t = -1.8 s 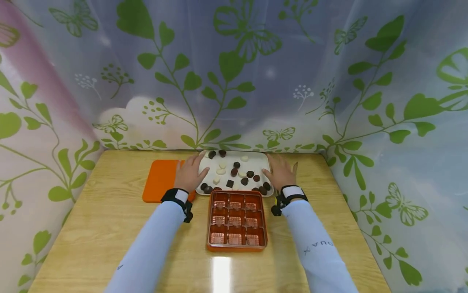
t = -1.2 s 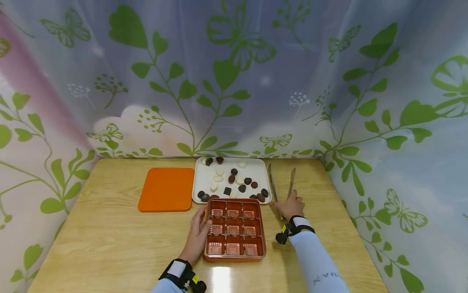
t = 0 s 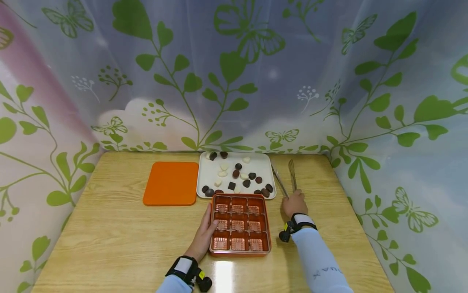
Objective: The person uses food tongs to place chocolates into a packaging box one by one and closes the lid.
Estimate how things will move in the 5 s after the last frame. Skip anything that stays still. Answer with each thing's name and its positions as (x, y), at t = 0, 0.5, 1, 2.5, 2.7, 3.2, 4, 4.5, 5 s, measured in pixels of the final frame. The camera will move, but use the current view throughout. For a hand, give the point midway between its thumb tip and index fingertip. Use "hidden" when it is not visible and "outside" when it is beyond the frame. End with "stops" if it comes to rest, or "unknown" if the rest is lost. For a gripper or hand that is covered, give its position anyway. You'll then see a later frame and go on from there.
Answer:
metal food tongs: (287, 182) (288, 179) (264, 174) (255, 167) (256, 167) (257, 169) (263, 168) (266, 179) (256, 193)
white chocolate: (246, 160) (246, 160) hidden hidden hidden hidden (251, 158) (252, 167) (240, 181)
right hand: (289, 192) (289, 185) (266, 183) (257, 179) (258, 179) (260, 178) (267, 179) (270, 191) (263, 203)

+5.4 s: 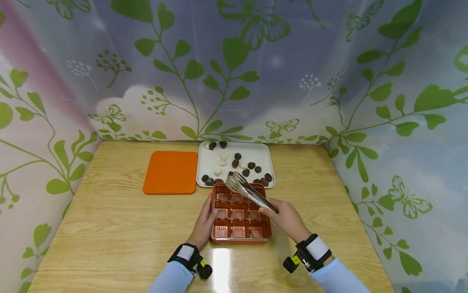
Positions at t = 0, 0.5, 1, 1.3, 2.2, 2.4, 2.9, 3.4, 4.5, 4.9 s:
metal food tongs: (251, 193) (243, 202) (242, 203) (242, 202) (244, 199) (247, 194) (250, 176) (250, 165) stops
white chocolate: (233, 181) (223, 192) (223, 193) (223, 194) (223, 198) stops
right hand: (261, 200) (251, 209) (252, 208) (252, 208) (255, 206) (256, 201) (258, 187) (256, 179) stops

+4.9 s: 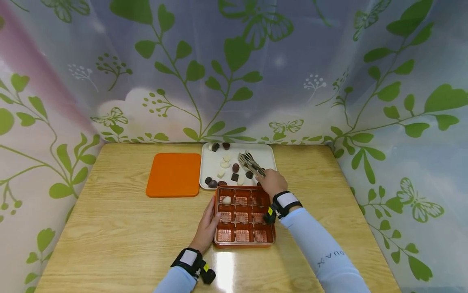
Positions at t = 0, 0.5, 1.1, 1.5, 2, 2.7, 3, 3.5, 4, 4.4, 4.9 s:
metal food tongs: (252, 164) (252, 166) (256, 166) (258, 168) (262, 177) (267, 194) (263, 204) (259, 210) stops
round dark chocolate: (243, 158) (243, 159) (246, 158) (246, 159) (248, 166) (250, 181) (245, 192) (242, 199) (241, 199) hidden hidden
right hand: (258, 178) (259, 180) (263, 174) (265, 182) (268, 187) (273, 202) (269, 212) (265, 216) stops

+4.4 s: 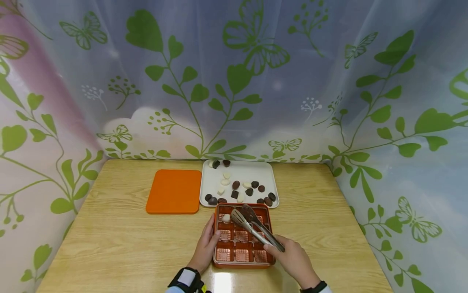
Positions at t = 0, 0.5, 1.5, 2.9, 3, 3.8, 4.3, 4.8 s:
metal food tongs: (257, 228) (256, 228) (258, 196) (239, 168) (237, 168) (230, 168) (234, 170) (244, 176)
right hand: (265, 235) (263, 235) (263, 207) (242, 180) (241, 181) (235, 182) (241, 183) (250, 186)

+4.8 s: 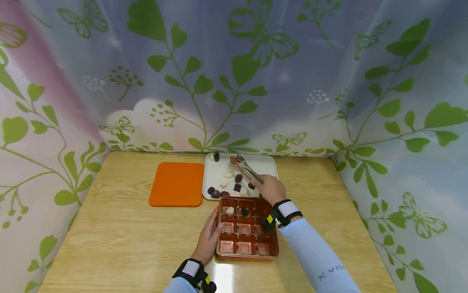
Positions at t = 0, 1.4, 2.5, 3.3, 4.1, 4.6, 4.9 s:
metal food tongs: (247, 171) (283, 222) (283, 227) (279, 219) (247, 179) (236, 166) (230, 164)
brown chocolate: (236, 161) (265, 205) (264, 212) hidden (261, 213) stops
right hand: (253, 180) (288, 228) (289, 234) (284, 227) (255, 191) (244, 178) (238, 176)

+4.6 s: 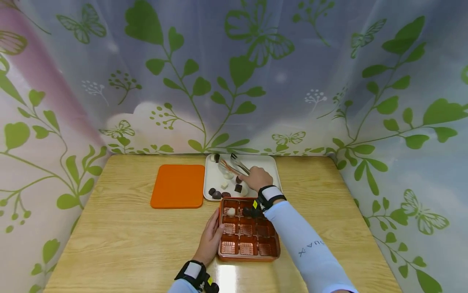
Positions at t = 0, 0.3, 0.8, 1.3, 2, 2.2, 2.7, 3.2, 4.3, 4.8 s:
metal food tongs: (236, 167) (230, 165) (226, 165) (226, 165) (230, 166) (232, 166) (242, 176) (258, 204) (256, 240) (255, 240)
square dark chocolate: (217, 158) (217, 158) (217, 158) (219, 157) (222, 159) (223, 159) (228, 166) (240, 188) (237, 226) (233, 227)
right hand: (244, 178) (238, 177) (234, 176) (234, 178) (239, 179) (241, 179) (250, 185) (265, 213) (266, 246) (265, 247)

